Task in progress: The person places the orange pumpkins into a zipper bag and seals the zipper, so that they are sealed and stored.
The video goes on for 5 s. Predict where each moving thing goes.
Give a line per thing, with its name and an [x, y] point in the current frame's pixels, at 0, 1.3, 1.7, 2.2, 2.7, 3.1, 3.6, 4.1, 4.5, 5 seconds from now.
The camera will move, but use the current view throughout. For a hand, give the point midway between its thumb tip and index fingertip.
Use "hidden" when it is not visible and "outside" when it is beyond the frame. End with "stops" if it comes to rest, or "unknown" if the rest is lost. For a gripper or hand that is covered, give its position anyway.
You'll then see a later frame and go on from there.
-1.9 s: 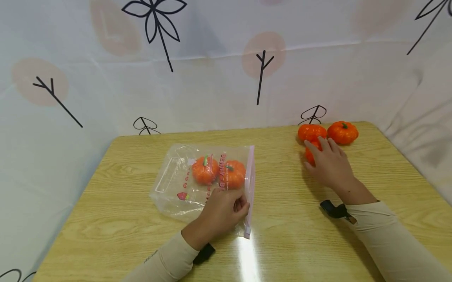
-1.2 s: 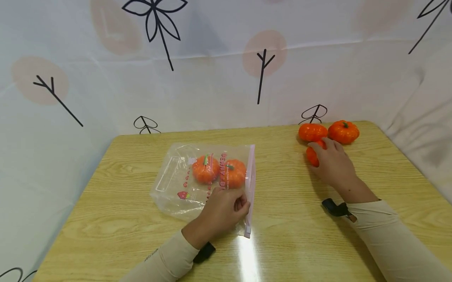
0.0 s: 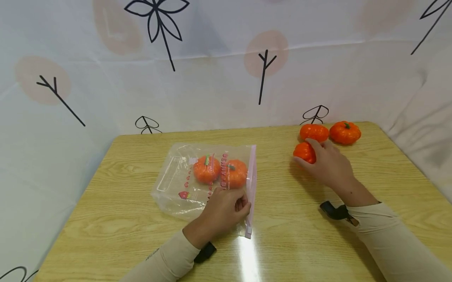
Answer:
small orange pumpkin: [306, 154] [289, 163] [282, 167] [275, 173] [269, 178] [265, 182] [263, 184] [260, 187] [258, 188] [256, 189]
right hand: [308, 149] [295, 153] [288, 157] [282, 167] [275, 173] [271, 179] [269, 182] [267, 185] [265, 187] [264, 189]

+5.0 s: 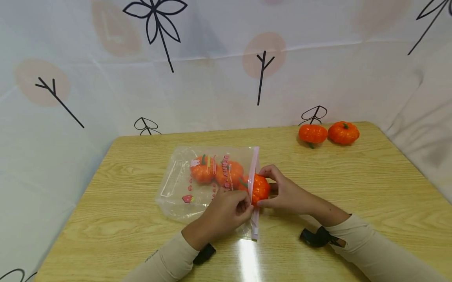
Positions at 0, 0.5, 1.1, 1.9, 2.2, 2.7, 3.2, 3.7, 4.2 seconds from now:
small orange pumpkin: [256, 190] [256, 191] [255, 192] [248, 192] [247, 193] [244, 191] [241, 190] [236, 190] [233, 190]
small orange pumpkin: [203, 169] [203, 169] [203, 169] [202, 167] [200, 165] [198, 164] [197, 163] [196, 162] [194, 161]
small orange pumpkin: [229, 175] [229, 175] [229, 175] [226, 173] [226, 172] [223, 171] [221, 172] [218, 172] [214, 172]

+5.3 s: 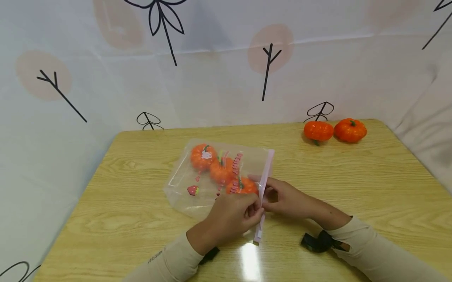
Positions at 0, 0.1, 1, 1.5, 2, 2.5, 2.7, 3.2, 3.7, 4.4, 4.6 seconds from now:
small orange pumpkin: [242, 190] [244, 190] [247, 191] [259, 180] [256, 180] [252, 183] [253, 182] [251, 178] [248, 180] stops
right hand: [260, 192] [260, 192] [257, 193] [267, 182] [265, 182] [264, 184] [266, 182] [270, 187] [289, 169] [312, 137] [312, 135]

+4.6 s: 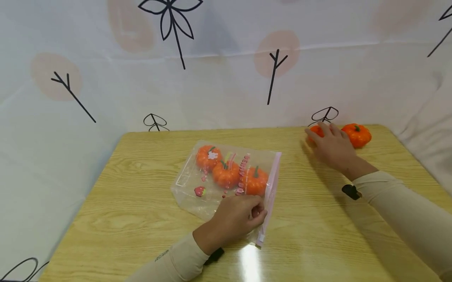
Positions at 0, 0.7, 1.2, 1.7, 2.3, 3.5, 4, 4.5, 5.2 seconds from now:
small orange pumpkin: [323, 136] [327, 136] [329, 139] [315, 153] [285, 179] [277, 204] [275, 203] [266, 198] [264, 195]
left hand: [270, 214] [269, 215] [269, 214] [268, 209] [267, 206] [264, 207] [265, 208] stops
right hand: [317, 139] [328, 137] [330, 138] [322, 150] [296, 169] [278, 193] [277, 194] [275, 191] [280, 192]

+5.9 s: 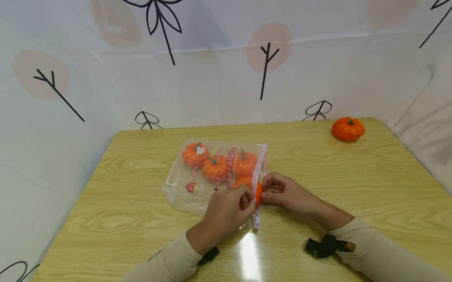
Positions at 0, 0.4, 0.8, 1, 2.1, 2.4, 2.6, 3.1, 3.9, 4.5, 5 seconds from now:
clear zipper bag with pink print: [216, 180] [216, 179] [215, 176] [214, 176] [215, 174] [216, 173] [215, 173] [215, 172] [212, 167] stops
small orange pumpkin: [249, 192] [243, 190] [235, 186] [235, 185] [232, 181] [223, 176] stops
left hand: [260, 203] [259, 200] [257, 197] [257, 196] [259, 197] [261, 197] [260, 197] [258, 194] [253, 193] stops
right hand: [268, 193] [266, 192] [263, 192] [262, 192] [261, 195] [261, 198] [261, 201] [267, 193] [322, 144] [338, 132] [350, 127]

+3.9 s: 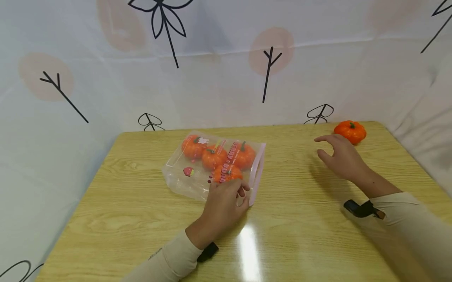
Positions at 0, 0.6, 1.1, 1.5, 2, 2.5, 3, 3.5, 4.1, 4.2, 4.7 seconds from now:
small orange pumpkin: [350, 132] [348, 132] [350, 133] [348, 131] [347, 132] [337, 137] [323, 144] [312, 151] [290, 162] [285, 166] [270, 174]
right hand: [323, 147] [340, 135] [352, 130] [360, 125] [358, 129] [347, 133] [331, 142] [318, 149] [297, 163] [293, 166] [278, 174]

